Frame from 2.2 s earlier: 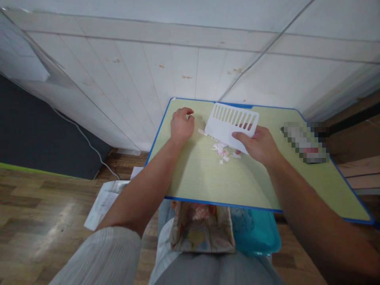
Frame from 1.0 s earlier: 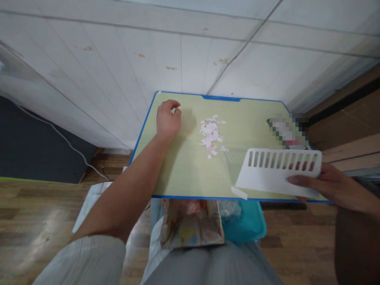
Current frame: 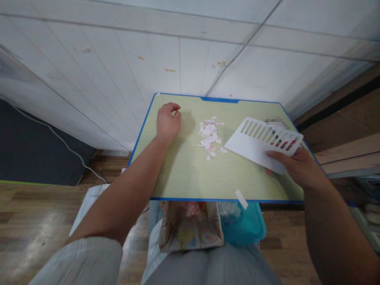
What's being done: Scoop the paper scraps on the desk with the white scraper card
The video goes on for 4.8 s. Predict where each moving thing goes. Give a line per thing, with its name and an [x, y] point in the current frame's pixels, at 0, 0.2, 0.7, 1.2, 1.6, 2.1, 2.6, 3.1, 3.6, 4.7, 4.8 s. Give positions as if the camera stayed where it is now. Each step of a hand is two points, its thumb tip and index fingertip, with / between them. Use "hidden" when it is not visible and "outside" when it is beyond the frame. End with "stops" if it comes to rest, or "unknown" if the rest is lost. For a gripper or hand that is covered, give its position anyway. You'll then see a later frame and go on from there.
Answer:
white slotted scraper card: [264, 155] [260, 148] [277, 182] [278, 183] [249, 150] [262, 149] [260, 146] [213, 113] [210, 115] [239, 119] [244, 125]
long white paper strip: [241, 199] [241, 199] [245, 211] hidden hidden hidden hidden hidden hidden hidden hidden
small white paper scrap: [223, 150] [223, 154] [237, 195] hidden hidden hidden hidden hidden hidden hidden hidden
left hand: [176, 114]/[180, 111] [176, 114]/[179, 111] [176, 115]/[179, 110] [176, 114]/[179, 110] [176, 115]/[180, 111] [176, 115]/[180, 111] [182, 114]/[184, 110] [205, 109]/[199, 110] [201, 110]/[196, 112] [220, 117]/[216, 119] [223, 121]/[217, 125]

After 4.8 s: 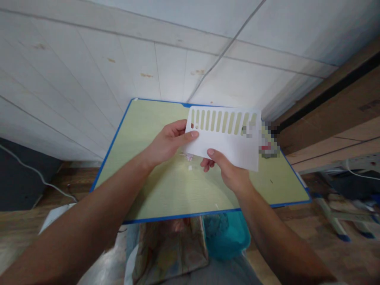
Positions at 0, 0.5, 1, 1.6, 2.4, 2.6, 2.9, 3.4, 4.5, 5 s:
white slotted scraper card: [223, 137] [223, 150] [233, 156] [232, 163] [233, 164] [237, 166] [249, 177] [254, 181] [242, 140] [244, 139]
small white paper scrap: [190, 167] [190, 167] [190, 167] [190, 167] [194, 181] [197, 183] [212, 204] hidden hidden hidden
left hand: [202, 134]/[198, 136] [170, 124]/[171, 125] [169, 127]/[171, 126] [169, 127]/[171, 126] [169, 127]/[171, 126] [169, 128]/[172, 126] [170, 128]/[172, 126] [169, 128]/[172, 126] [165, 126]/[166, 124] [165, 126]/[166, 124]
right hand: [207, 150]/[207, 163] [212, 157]/[210, 173] [216, 163]/[214, 178] [217, 174]/[220, 193] [218, 175]/[222, 195] [223, 178]/[228, 198] [237, 189]/[246, 207] [243, 193]/[254, 214] [228, 148]/[227, 156] [230, 147]/[230, 153]

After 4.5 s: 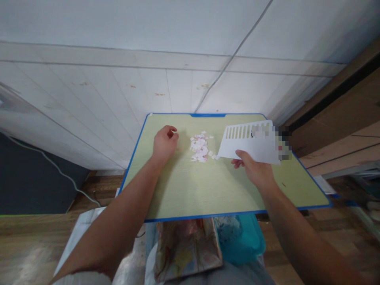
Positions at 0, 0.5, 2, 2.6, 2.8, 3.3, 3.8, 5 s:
white slotted scraper card: [248, 142] [250, 141] [244, 156] [222, 148] [227, 146] [223, 145] [219, 146] [230, 157]
right hand: [236, 151]/[235, 158] [237, 150]/[238, 155] [233, 166]/[236, 178] [214, 160]/[216, 171] [216, 157]/[218, 170] [214, 157]/[215, 170] [210, 159]/[213, 172] [219, 170]/[224, 187]

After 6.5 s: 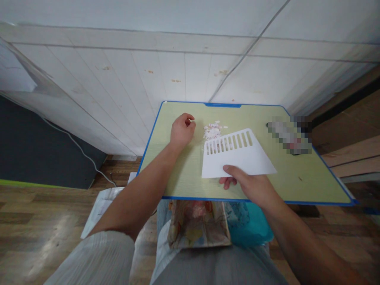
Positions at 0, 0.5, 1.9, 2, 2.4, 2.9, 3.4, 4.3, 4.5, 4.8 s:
white slotted scraper card: [235, 156] [248, 177] [254, 184] [256, 188] [266, 207] [257, 167] [258, 171] [250, 162] stops
right hand: [223, 167]/[224, 178] [240, 185]/[244, 209] [251, 195]/[248, 174] [252, 198]/[248, 176] [262, 205]/[251, 190] [254, 173]/[250, 158] [256, 178]/[250, 163] [247, 164]/[243, 154] stops

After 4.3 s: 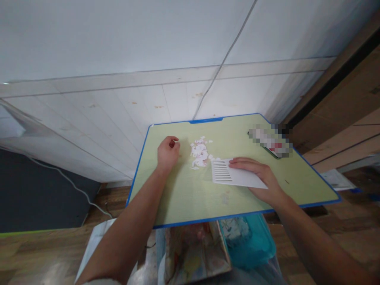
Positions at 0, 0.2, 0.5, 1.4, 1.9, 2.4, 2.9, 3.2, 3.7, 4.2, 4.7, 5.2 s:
white slotted scraper card: [236, 174] [237, 171] [238, 171] [237, 172] [237, 172] [236, 172] [236, 171] [236, 171] [236, 168] [231, 164] [228, 172] [229, 174]
right hand: [235, 178]/[229, 167] [236, 175]/[230, 165] [235, 175]/[230, 165] [234, 177]/[231, 166] [234, 177]/[231, 164] [233, 177]/[231, 165] [234, 177]/[231, 165] [234, 177]/[231, 164] [234, 172]/[230, 161] [234, 168]/[228, 159] [228, 176]/[223, 165] [229, 182]/[223, 167]

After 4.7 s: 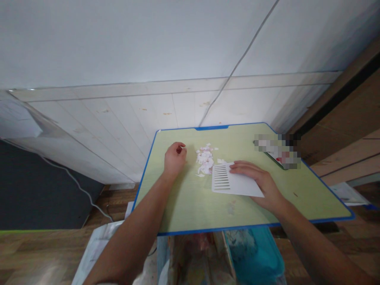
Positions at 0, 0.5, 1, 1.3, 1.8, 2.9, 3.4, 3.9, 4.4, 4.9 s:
white slotted scraper card: [235, 180] [237, 183] [258, 199] [265, 202] [257, 196] [260, 202] [263, 208] [270, 217] [259, 211] [258, 215]
small pink paper scrap: hidden hidden [222, 181] [223, 181] [223, 181] [222, 187] [223, 193] [223, 199] hidden hidden
right hand: [236, 185]/[230, 173] [236, 191]/[231, 176] [258, 206]/[249, 189] [262, 206]/[252, 191] [256, 200]/[247, 188] [259, 207]/[248, 192] [260, 216]/[250, 198] [270, 224]/[254, 205] [258, 217]/[245, 200] [256, 219]/[243, 204]

